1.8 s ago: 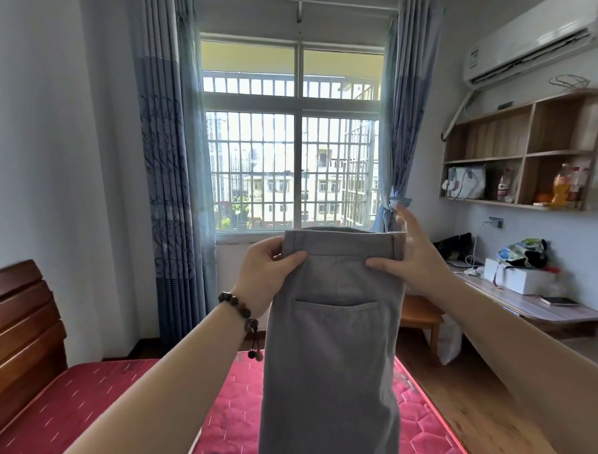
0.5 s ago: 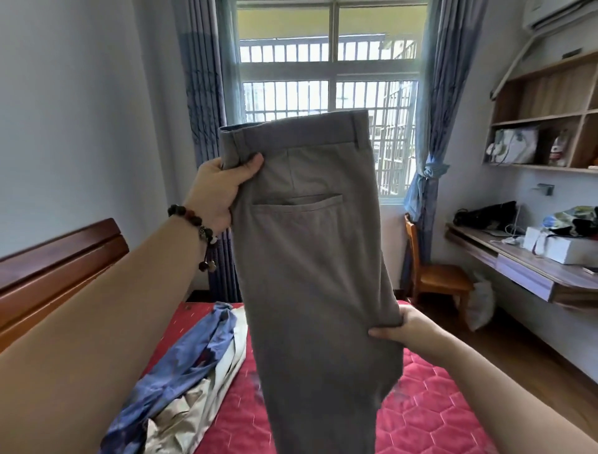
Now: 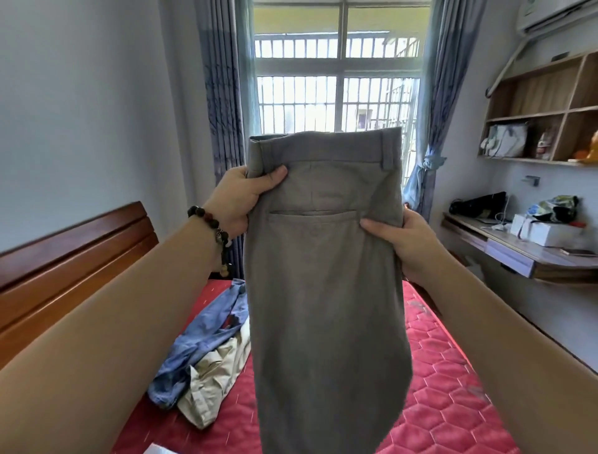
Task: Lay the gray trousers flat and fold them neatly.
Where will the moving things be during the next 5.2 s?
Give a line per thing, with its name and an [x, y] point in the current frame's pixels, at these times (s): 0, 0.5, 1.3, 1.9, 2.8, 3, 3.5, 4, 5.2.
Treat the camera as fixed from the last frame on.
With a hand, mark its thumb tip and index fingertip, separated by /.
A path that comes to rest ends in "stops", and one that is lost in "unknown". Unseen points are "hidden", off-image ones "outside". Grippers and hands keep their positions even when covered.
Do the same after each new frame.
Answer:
gray trousers: [327, 314] [315, 383] [322, 399] [315, 410] stops
left hand: [286, 171]/[288, 173] [266, 282]/[267, 281] [296, 301]/[293, 304] [291, 356]/[280, 349] [303, 364]/[300, 352] [307, 369]/[306, 357] [304, 369]/[296, 354] [303, 390]/[301, 378] outside
right hand: [361, 224]/[360, 213] [336, 298]/[335, 292] [342, 308]/[347, 313] [330, 352]/[340, 346] [314, 364]/[314, 352] [308, 367]/[308, 358] [300, 356]/[299, 348] [303, 383]/[305, 369] outside

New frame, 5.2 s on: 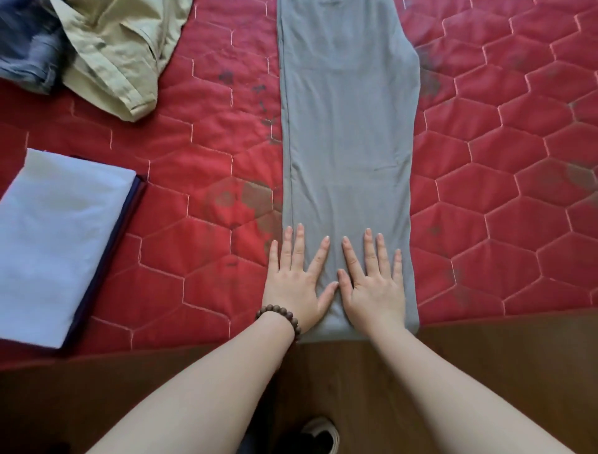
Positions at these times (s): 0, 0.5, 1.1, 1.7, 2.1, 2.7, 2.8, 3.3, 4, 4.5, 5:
gray trousers: [347, 159] [347, 159] [340, 155] [334, 154] [336, 156] [335, 185] [333, 185] [333, 176] [339, 148] [335, 160] [335, 160]
left hand: [337, 279]/[323, 235] [313, 295]/[304, 266] [292, 278]/[289, 287] [272, 291]/[274, 294] [293, 237]/[285, 229] [283, 125]/[281, 131] [283, 122]/[280, 129] [282, 65]/[275, 71] [279, 12]/[274, 22] [327, 26]/[321, 4] [336, 55]/[329, 29]
right hand: [342, 270]/[349, 239] [381, 300]/[396, 262] [403, 292]/[411, 301] [390, 297]/[397, 313] [377, 250]/[385, 249] [393, 127]/[397, 136] [390, 120]/[395, 132] [397, 74]/[406, 86] [342, 27]/[347, 1] [326, 34]/[325, 18] [348, 48]/[345, 30]

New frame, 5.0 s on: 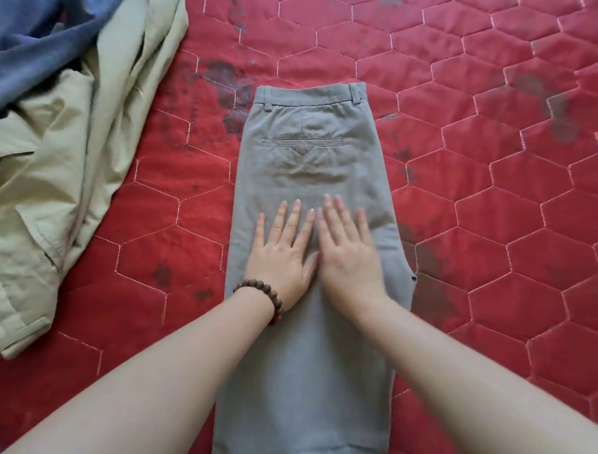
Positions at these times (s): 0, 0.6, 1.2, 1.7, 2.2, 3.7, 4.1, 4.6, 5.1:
gray trousers: [313, 314] [313, 314] [313, 314] [313, 314] [315, 345] outside outside outside [302, 433]
left hand: [313, 248]/[308, 208] [303, 374]/[302, 323] outside outside outside outside outside outside outside
right hand: [329, 246]/[328, 211] [306, 377]/[302, 337] outside outside outside outside outside outside outside

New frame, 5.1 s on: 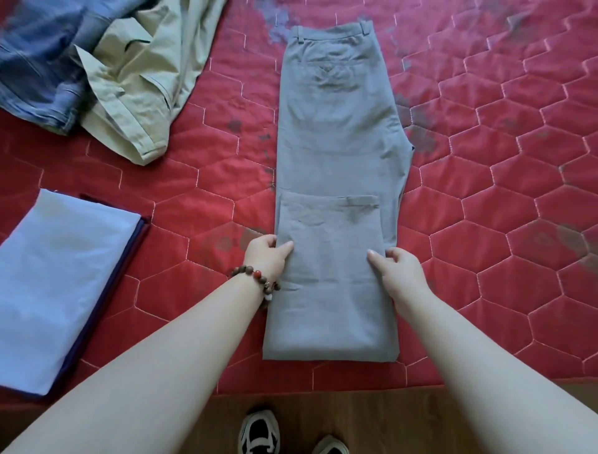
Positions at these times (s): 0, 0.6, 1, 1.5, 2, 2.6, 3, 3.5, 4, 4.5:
gray trousers: [338, 197] [336, 178] [336, 178] [338, 161] [338, 153] [339, 156] [338, 149] [337, 128] [339, 133] [340, 137]
left hand: [291, 241]/[293, 248] [287, 185]/[285, 189] [293, 150]/[295, 153] [295, 63]/[291, 72] [292, 50]/[290, 60] [299, 52]/[294, 53] [301, 100]/[295, 112] [272, 162]/[296, 196] [273, 191]/[269, 192] [321, 208]/[304, 178]
right hand: [368, 252]/[369, 253] [372, 190]/[376, 194] [368, 161]/[369, 161] [357, 69]/[366, 78] [363, 55]/[366, 62] [372, 53]/[371, 56] [358, 98]/[371, 102] [370, 193]/[367, 201] [388, 198]/[401, 194] [355, 204]/[366, 181]

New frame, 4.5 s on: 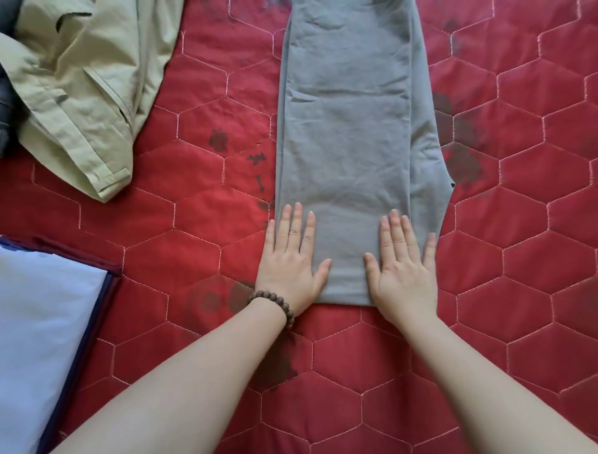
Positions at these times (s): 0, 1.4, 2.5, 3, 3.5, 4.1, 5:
gray trousers: [355, 154] [355, 154] [355, 154] [355, 154] [355, 154] [355, 154] [353, 135]
left hand: [326, 258]/[307, 215] [341, 104]/[321, 61] [341, 105]/[321, 62] [322, 187]/[320, 144] [325, 277]/[323, 226] [244, 198]/[280, 175] [281, 139]/[279, 165]
right hand: [369, 255]/[385, 220] [389, 12]/outside [386, 72]/[392, 42] [397, 173]/[409, 144] [349, 252]/[354, 216] [481, 224]/[474, 180] [405, 168]/[401, 171]

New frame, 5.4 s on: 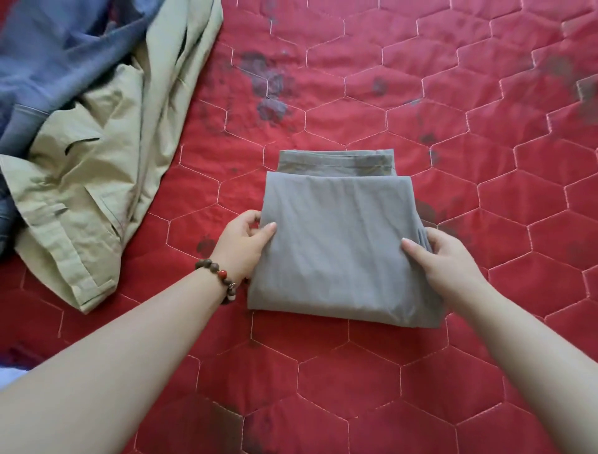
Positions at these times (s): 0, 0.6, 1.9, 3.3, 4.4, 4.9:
gray trousers: [341, 243] [342, 219] [340, 207] [340, 207] [564, 375] outside
left hand: [274, 222]/[278, 224] [278, 182]/[271, 185] [323, 234]/[298, 189] [318, 224]/[304, 182] [505, 364]/[500, 314] outside
right hand: [402, 238]/[400, 239] [413, 207]/[412, 215] [290, 178]/[276, 161] [358, 229]/[362, 198] [568, 388]/outside outside

